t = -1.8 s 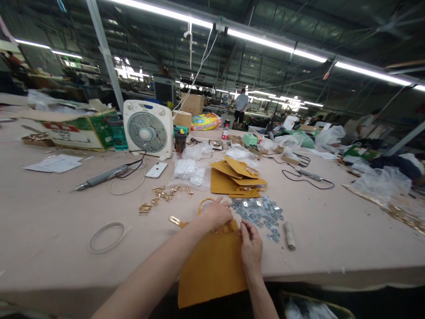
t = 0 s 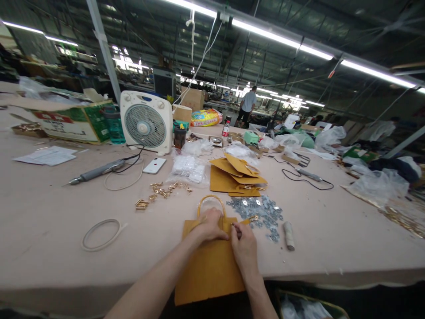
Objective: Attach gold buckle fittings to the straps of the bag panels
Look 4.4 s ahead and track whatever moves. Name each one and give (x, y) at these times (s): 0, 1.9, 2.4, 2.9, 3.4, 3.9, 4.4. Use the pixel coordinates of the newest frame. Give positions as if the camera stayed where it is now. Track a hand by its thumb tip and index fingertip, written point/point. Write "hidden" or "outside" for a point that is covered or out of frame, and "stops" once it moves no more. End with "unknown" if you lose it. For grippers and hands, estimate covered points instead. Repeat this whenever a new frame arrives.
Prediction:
mustard bag panel with beige backing and handle: (210, 259) (214, 262) (206, 263) (205, 264) stops
right hand: (234, 227)/(231, 225) (254, 234)/(231, 231) (240, 236)/(241, 223) (234, 232)/(252, 221) (220, 225)/(221, 213) (215, 225)/(216, 217) (215, 228)/(215, 217)

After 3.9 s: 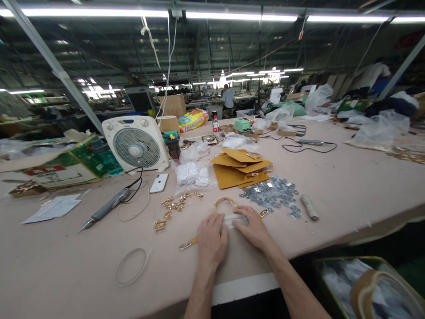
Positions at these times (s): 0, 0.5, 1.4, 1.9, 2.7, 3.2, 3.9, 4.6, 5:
mustard bag panel with beige backing and handle: (234, 261) (235, 260) (242, 244) (239, 252) (242, 259) (240, 259) (239, 259) (236, 257) (244, 249)
small silver backing plate: hidden hidden hidden hidden (269, 214) (229, 225) stops
left hand: (224, 226)/(225, 215) (224, 227)/(226, 215) (222, 226)/(223, 215) (222, 226)/(223, 215) (234, 235)/(228, 218) (236, 232)/(227, 219) (234, 232)/(227, 218) (224, 227)/(226, 217) (223, 225)/(224, 216)
right hand: (235, 222)/(234, 213) (236, 225)/(233, 214) (265, 209)/(262, 202) (281, 204)/(279, 200) (271, 211)/(271, 207) (231, 223)/(229, 225) (231, 225)/(229, 227) (233, 224)/(229, 227) (270, 205)/(264, 200)

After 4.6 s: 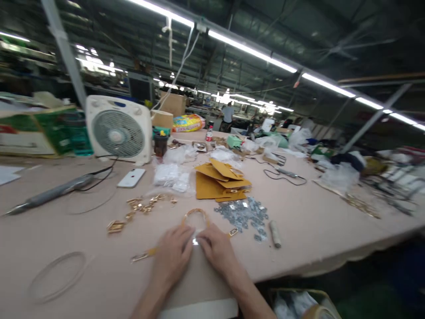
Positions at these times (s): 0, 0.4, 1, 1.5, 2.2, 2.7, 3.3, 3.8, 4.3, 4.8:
mustard bag panel with beige backing and handle: (196, 276) (206, 269) (206, 265) (207, 263) (199, 276) (195, 269) (199, 270) stops
small silver backing plate: hidden hidden hidden hidden (241, 225) (259, 219) (259, 220) (230, 229) (223, 239) (221, 237)
left hand: (191, 240)/(196, 230) (191, 238)/(194, 229) (189, 237)/(194, 228) (188, 237)/(194, 228) (208, 254)/(211, 238) (223, 243)/(222, 238) (225, 245)/(223, 241) (224, 242)/(222, 242) (230, 251)/(223, 237) (228, 248)/(223, 236)
right hand: (202, 239)/(197, 241) (242, 225)/(238, 219) (258, 214)/(252, 210) (255, 212)/(253, 213) (245, 227)/(244, 222) (260, 220)/(258, 219) (257, 221)/(257, 219) (232, 230)/(231, 227) (225, 237)/(223, 238) (223, 237)/(222, 238)

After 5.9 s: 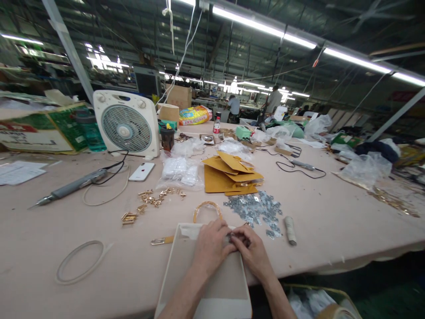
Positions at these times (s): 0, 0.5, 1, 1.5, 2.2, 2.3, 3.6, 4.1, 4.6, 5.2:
mustard bag panel with beige backing and handle: (205, 271) (203, 271) (205, 271) (205, 271) (207, 257) (208, 257) (215, 277) stops
small silver backing plate: hidden hidden hidden hidden hidden hidden hidden (264, 211) (231, 212) (183, 251)
left hand: (236, 247)/(234, 234) (234, 245)/(232, 239) (234, 245)/(232, 236) (234, 245)/(232, 232) (232, 245)/(231, 229) (232, 246)/(231, 229) (179, 255)/(184, 250) (178, 255)/(182, 252) (178, 254)/(182, 253) (179, 255)/(181, 240)
right hand: (234, 237)/(232, 236) (234, 238)/(233, 239) (234, 238)/(232, 236) (233, 237)/(229, 234) (258, 223)/(255, 218) (265, 218)/(262, 216) unknown

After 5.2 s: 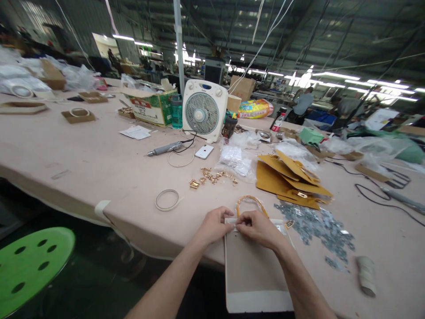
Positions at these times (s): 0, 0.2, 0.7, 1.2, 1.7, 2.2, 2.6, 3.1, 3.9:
left hand: (231, 228)/(233, 217) (232, 228)/(233, 217) (232, 227)/(233, 218) (233, 228)/(236, 220) (231, 228)/(237, 228) (238, 239)/(238, 234) (237, 228)/(238, 233) (234, 222)/(236, 231) (230, 231)/(237, 229)
right hand: (239, 228)/(238, 230) (239, 228)/(239, 229) (241, 228)/(239, 228) (240, 230)/(239, 225) (241, 218)/(241, 222) (242, 219)/(243, 224) (242, 219)/(243, 225) (242, 222)/(243, 229) (237, 225)/(236, 232)

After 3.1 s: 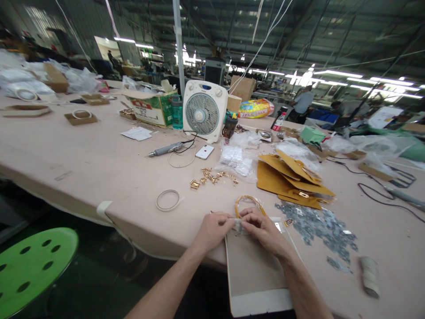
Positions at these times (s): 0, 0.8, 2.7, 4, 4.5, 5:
gray cylindrical pressing tool: (370, 276) (370, 276) (389, 275) (313, 236) (303, 232) (307, 224)
left hand: (234, 223)/(236, 231) (230, 232)/(237, 229) unknown
right hand: (243, 222)/(243, 229) (237, 225)/(236, 232) (387, 271)/(392, 269) (328, 227)/(319, 235) (313, 221)/(301, 230) (323, 209)/(310, 217)

